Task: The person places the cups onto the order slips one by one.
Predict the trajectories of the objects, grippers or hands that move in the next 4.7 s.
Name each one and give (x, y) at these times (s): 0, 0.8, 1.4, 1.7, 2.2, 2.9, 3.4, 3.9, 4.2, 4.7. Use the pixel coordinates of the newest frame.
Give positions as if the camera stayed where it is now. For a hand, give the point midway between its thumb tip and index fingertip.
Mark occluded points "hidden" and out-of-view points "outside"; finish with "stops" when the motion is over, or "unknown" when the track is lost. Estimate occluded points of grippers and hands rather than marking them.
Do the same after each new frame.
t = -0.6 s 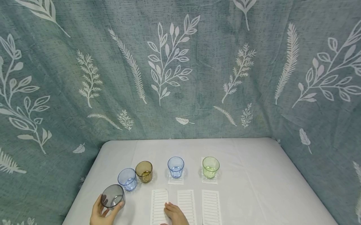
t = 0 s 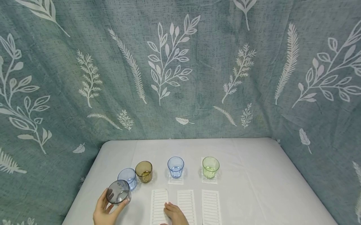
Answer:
dark gray transparent cup: (119, 193) (137, 194) (149, 200) (151, 201) (154, 202) (157, 202) stops
left hand: (123, 191) (142, 192) (154, 197) (157, 198) (159, 199) (162, 201) (162, 199) (162, 199) (161, 200) (148, 196)

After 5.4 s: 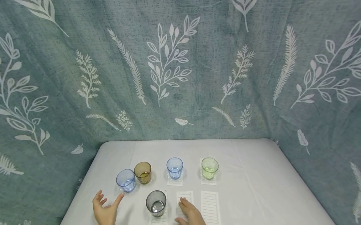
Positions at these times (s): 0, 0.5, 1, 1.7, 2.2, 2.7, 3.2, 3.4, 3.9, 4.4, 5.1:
blue transparent cup: (126, 180) (126, 180) (126, 180) (126, 180) (126, 180) (126, 180) (125, 180) (126, 181) (124, 179) (131, 173) (152, 173)
left hand: (118, 188) (123, 182) (129, 180) (131, 180) (131, 180) (130, 179) (130, 179) (130, 180) (128, 178) (135, 173) (155, 173)
right hand: (182, 207) (194, 213) (193, 217) (191, 218) (190, 219) (191, 218) stops

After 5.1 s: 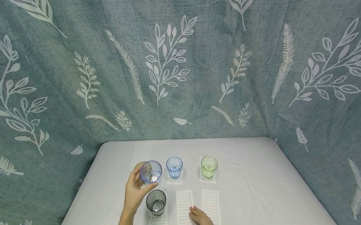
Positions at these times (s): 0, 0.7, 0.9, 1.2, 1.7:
blue transparent cup: (151, 173) (169, 177) (172, 179) (178, 185) (186, 193)
left hand: (154, 173) (172, 177) (175, 179) (181, 183) (188, 189)

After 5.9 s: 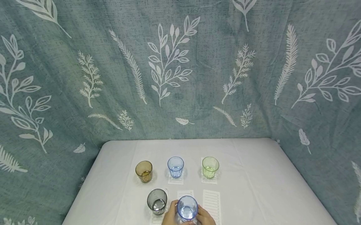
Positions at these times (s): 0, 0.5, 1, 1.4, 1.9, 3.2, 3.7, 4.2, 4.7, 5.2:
left hand: (191, 208) (191, 206) (191, 206) (190, 206) (187, 205) (136, 172) (138, 170) (144, 169) (147, 168) (148, 168)

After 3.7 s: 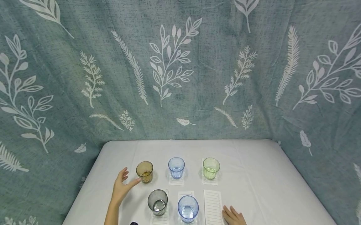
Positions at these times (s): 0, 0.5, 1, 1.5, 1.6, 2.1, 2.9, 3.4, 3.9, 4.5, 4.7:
amber transparent cup: (145, 172) (145, 172) (145, 171) (145, 171) (145, 171) (145, 171) (144, 168) (147, 165) (155, 165) (170, 170) (175, 172)
left hand: (139, 171) (144, 169) (147, 169) (149, 169) (149, 169) (149, 169) (148, 167) (151, 163) (160, 164) (174, 168) (179, 170)

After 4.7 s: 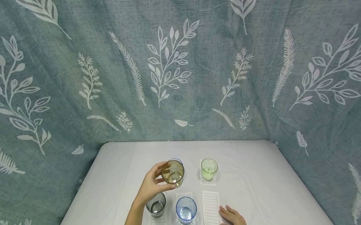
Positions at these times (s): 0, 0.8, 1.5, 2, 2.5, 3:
amber transparent cup: (173, 173) (186, 183) (195, 190) (201, 195) (205, 199) hidden
left hand: (177, 171) (189, 181) (198, 187) (203, 192) (208, 195) unknown

